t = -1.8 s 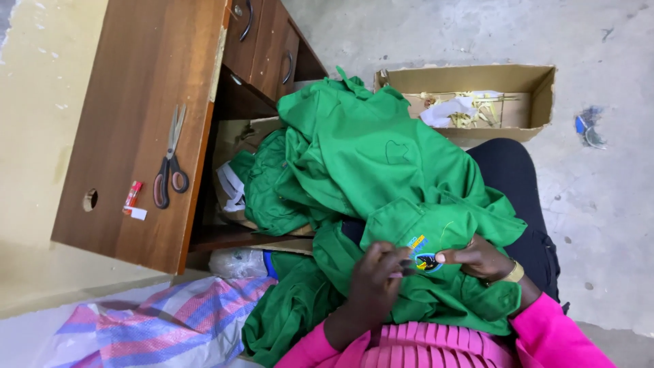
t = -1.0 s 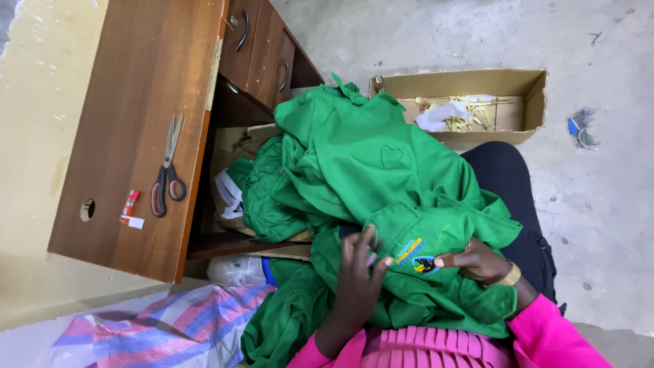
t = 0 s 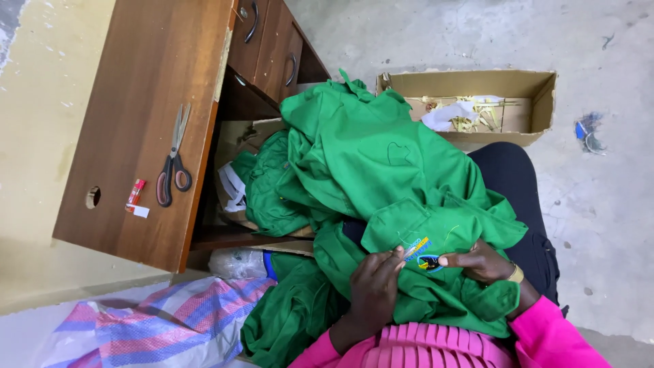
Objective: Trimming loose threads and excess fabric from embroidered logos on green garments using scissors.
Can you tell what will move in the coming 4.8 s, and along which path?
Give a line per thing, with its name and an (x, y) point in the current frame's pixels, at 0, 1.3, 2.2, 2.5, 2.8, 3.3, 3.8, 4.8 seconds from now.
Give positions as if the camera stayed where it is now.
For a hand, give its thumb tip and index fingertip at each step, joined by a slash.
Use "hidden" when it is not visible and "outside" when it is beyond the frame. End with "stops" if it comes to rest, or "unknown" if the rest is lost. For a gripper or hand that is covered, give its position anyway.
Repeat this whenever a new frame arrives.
small pink thread snips: (407, 252) (402, 254) (404, 253) (406, 252) (404, 252) (389, 242) (389, 240) (391, 236)
left hand: (402, 262)/(402, 248) (395, 264)/(397, 248) (397, 263)/(399, 246) (400, 260)/(402, 245) (398, 260)/(401, 245) (382, 249)/(405, 241) (393, 250)/(402, 239) (401, 246)/(404, 243)
right hand: (439, 262)/(427, 239) (443, 264)/(430, 246) (453, 260)/(441, 260) (443, 264)/(428, 242) (442, 262)/(428, 238) (443, 250)/(432, 239) (450, 248)/(440, 232) (449, 248)/(437, 235)

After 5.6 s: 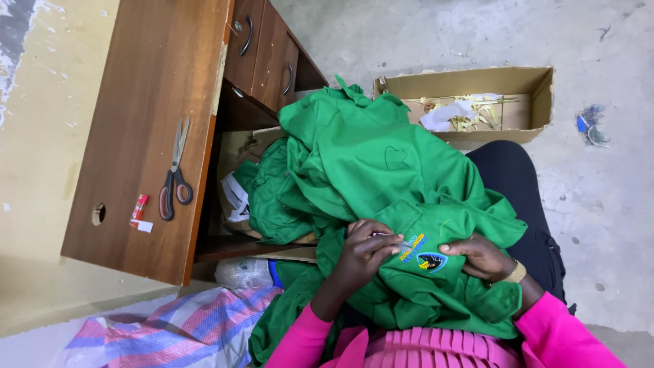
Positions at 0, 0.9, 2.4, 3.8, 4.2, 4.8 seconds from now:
small pink thread snips: (390, 240) (390, 242) (378, 236) (346, 227) (415, 269) (415, 261)
left hand: (399, 247)/(402, 239) (402, 257)/(405, 251) (376, 232)/(384, 236) (363, 218)/(354, 204) (417, 283)/(410, 257) (423, 274)/(410, 252)
right hand: (458, 248)/(446, 237) (445, 246)/(431, 234) (442, 223)/(425, 222) (443, 223)/(427, 225) (452, 220)/(431, 220) (455, 218)/(432, 217)

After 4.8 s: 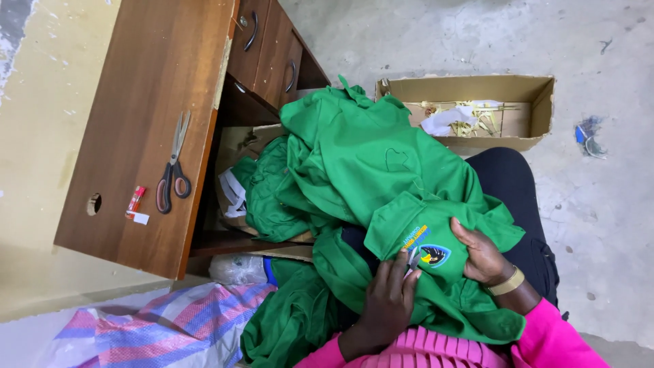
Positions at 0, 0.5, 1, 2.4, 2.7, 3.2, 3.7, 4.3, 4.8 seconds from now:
small pink thread snips: (411, 262) (414, 259) (409, 259) (400, 244) (411, 239) (404, 245) hidden hidden (395, 281)
left hand: (419, 274)/(407, 252) (419, 271)/(411, 255) (416, 268)/(406, 256) (411, 244)/(401, 214) (408, 250)/(409, 227) (402, 250)/(402, 233) (389, 240)/(391, 225) (447, 237)/(453, 245) (392, 264)/(391, 253)
right hand: (452, 220)/(429, 219) (452, 219)/(427, 220) (451, 220)/(427, 220) (433, 246)/(422, 227) (429, 244)/(421, 224) (429, 247)/(421, 227) (434, 244)/(422, 225) (443, 319)/(427, 279) (492, 243)/(483, 208)

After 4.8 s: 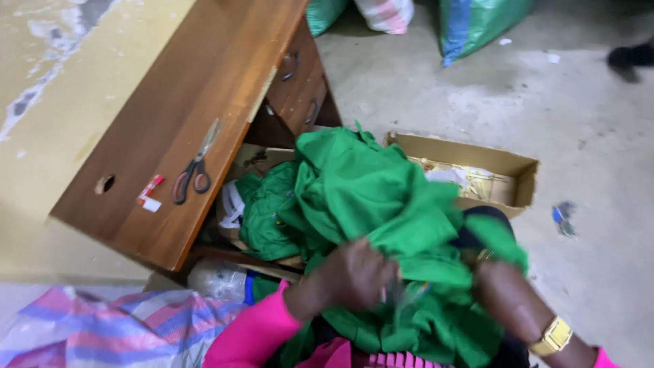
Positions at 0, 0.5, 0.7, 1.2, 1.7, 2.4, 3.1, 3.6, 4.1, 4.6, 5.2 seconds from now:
green garment with embroidered logo: (393, 233) (388, 228) (388, 232) (379, 218) (376, 219) (377, 221) (382, 225) (380, 223) (384, 224) (386, 219) (389, 202)
small pink thread snips: (394, 293) (396, 287) (377, 275) hidden hidden hidden hidden hidden hidden hidden (426, 222)
white embroidery backing sheet with stitched logo: hidden (436, 266) (437, 286) (407, 267) (431, 290) (416, 292) (436, 276) (459, 279) (463, 279) (460, 280) (445, 259)
torn white backing scrap: hidden hidden hidden hidden hidden hidden (340, 253) (431, 255) (473, 252) (537, 232) (536, 159)
left hand: (395, 276)/(394, 269) (387, 295)/(393, 297) (387, 281)/(392, 290) (383, 263)/(378, 245) (398, 286)/(405, 274) (403, 286)/(407, 283) (355, 265)/(359, 249) (450, 276)/(449, 272) (465, 280)/(461, 269) (455, 259)/(459, 267) (439, 227)/(429, 234)
right hand: (476, 285)/(471, 253) (492, 304)/(480, 285) (488, 339)/(476, 323) (422, 342)/(416, 337) (488, 281)/(473, 268) (407, 289)/(422, 282) (440, 267)/(440, 256) (469, 279)/(469, 287) (470, 284)/(493, 309) (496, 296)/(490, 281) (522, 199)/(515, 193)

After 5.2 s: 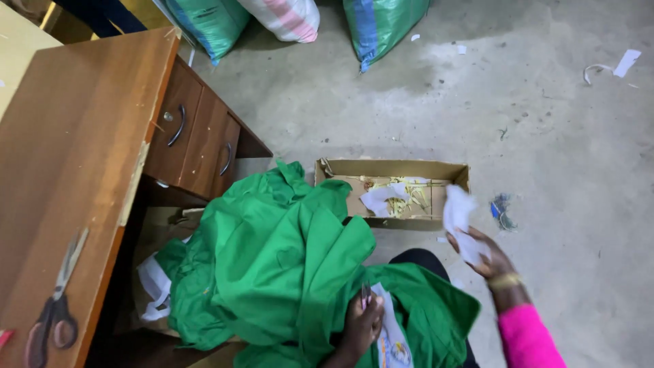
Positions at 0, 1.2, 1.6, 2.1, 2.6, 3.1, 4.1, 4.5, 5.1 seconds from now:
green garment with embroidered logo: (322, 276) (270, 292) (287, 302) (343, 261) (328, 304) (329, 318) (333, 319) (330, 323) (327, 320)
small pink thread snips: (365, 296) hidden hidden outside outside stops
large scissors with black and red handles: (57, 297) (57, 297) (57, 297) (57, 297) (60, 288) (116, 336) outside outside outside
white embroidery backing sheet with stitched logo: (391, 337) (351, 335) (378, 357) (427, 309) outside outside outside outside outside
torn white backing scrap: (462, 223) (413, 211) stops
left hand: (379, 297)/(371, 307) outside outside outside (81, 305)/(67, 314) outside/(156, 353) outside outside outside
right hand: (461, 236)/(454, 227) (338, 351)/(344, 327) unknown

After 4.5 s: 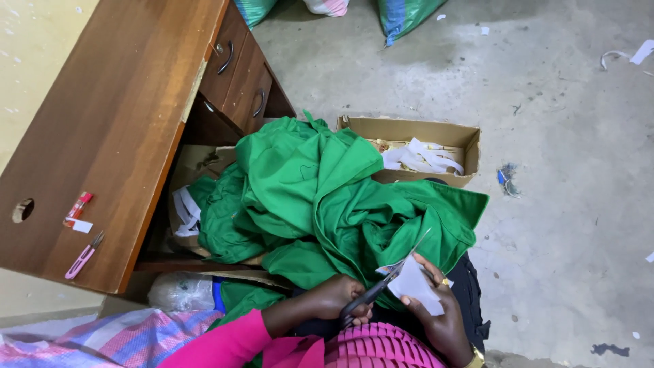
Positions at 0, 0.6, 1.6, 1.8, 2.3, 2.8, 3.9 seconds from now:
green garment with embroidered logo: (349, 212) (347, 209) (306, 206) (315, 205) (321, 206) (315, 209) (311, 203)
large scissors with black and red handles: (385, 281) (354, 286) (292, 260) (287, 255) (290, 232) (262, 226) (297, 269)
white embroidery backing sheet with stitched logo: (415, 284) (419, 263) (351, 235) (364, 235) (360, 234) (367, 244) (350, 235)
left hand: (368, 313)/(370, 311) (356, 316)/(352, 303) (333, 292)/(330, 279) (335, 270)/(323, 263) (342, 248)/(325, 255) (306, 245)/(297, 240) (324, 309)/(320, 303)
right hand: (405, 296)/(404, 271) (477, 280)/(462, 252) (357, 245)/(347, 235) (369, 231)/(363, 227) (340, 259)/(356, 233) (363, 231)/(352, 228) (348, 247)/(351, 225)

